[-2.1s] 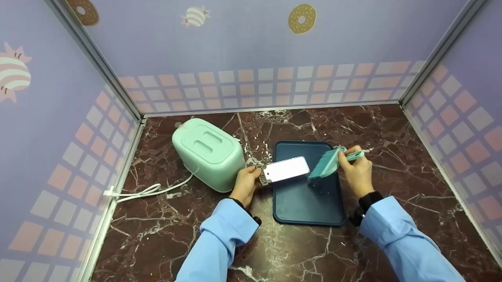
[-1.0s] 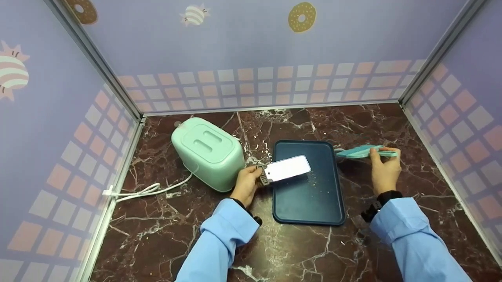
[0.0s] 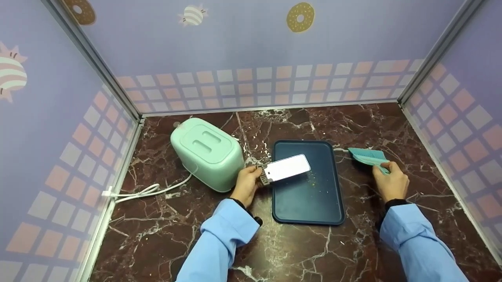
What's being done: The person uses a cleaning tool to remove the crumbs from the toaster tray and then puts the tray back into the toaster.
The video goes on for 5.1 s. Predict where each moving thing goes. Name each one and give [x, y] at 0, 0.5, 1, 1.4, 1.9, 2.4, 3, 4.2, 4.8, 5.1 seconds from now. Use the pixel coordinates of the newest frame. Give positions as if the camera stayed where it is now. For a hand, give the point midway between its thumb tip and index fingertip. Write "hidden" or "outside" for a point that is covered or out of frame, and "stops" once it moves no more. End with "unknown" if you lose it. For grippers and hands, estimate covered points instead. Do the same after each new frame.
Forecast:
silver crumb tray: [285, 168] [286, 168] [286, 166] [287, 165] [288, 164] [287, 160] [289, 156] [290, 155] [287, 156] [285, 156]
left hand: [260, 165] [260, 164] [262, 165] [263, 163] [264, 164] [266, 164] [276, 165] [281, 168] [287, 172] [289, 172]
right hand: [375, 162] [377, 170] [374, 177] [361, 162] [328, 161] [321, 161] [291, 169] [295, 169] [300, 165] [300, 164]

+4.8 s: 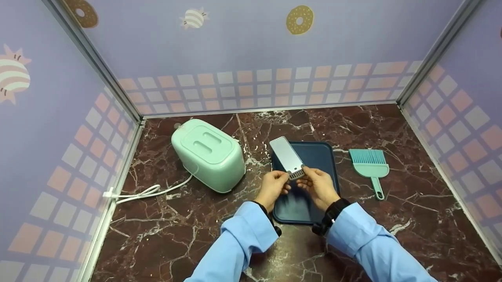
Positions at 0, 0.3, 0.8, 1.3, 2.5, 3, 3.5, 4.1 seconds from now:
silver crumb tray: [287, 157] [285, 157] [287, 157] [291, 156] [286, 161] [279, 166] [273, 172] [269, 176]
left hand: [287, 172] [289, 172] [286, 171] [256, 149] [237, 144] [238, 139] [240, 133] [240, 133]
right hand: [300, 165] [300, 164] [304, 163] [308, 161] [305, 165] [299, 169] [293, 172] [289, 174]

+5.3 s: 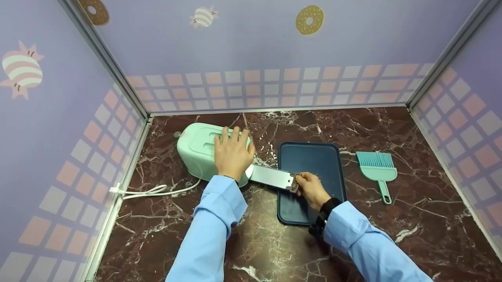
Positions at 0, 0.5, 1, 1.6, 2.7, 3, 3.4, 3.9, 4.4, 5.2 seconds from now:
silver crumb tray: [272, 178] [269, 177] [266, 177] [264, 176] [263, 175] [263, 175] [258, 175] [260, 175] [258, 176] [254, 175]
right hand: [292, 174] [289, 173] [284, 173] [282, 172] [278, 175] [278, 176] [266, 175] [274, 170] [268, 171] [255, 174]

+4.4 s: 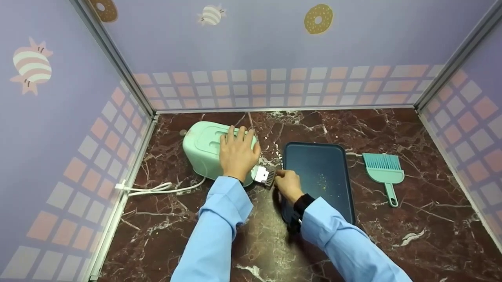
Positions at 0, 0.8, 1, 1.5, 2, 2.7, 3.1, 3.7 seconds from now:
right hand: [273, 171] [260, 173] [259, 174] [259, 174] [261, 173] [255, 172] stops

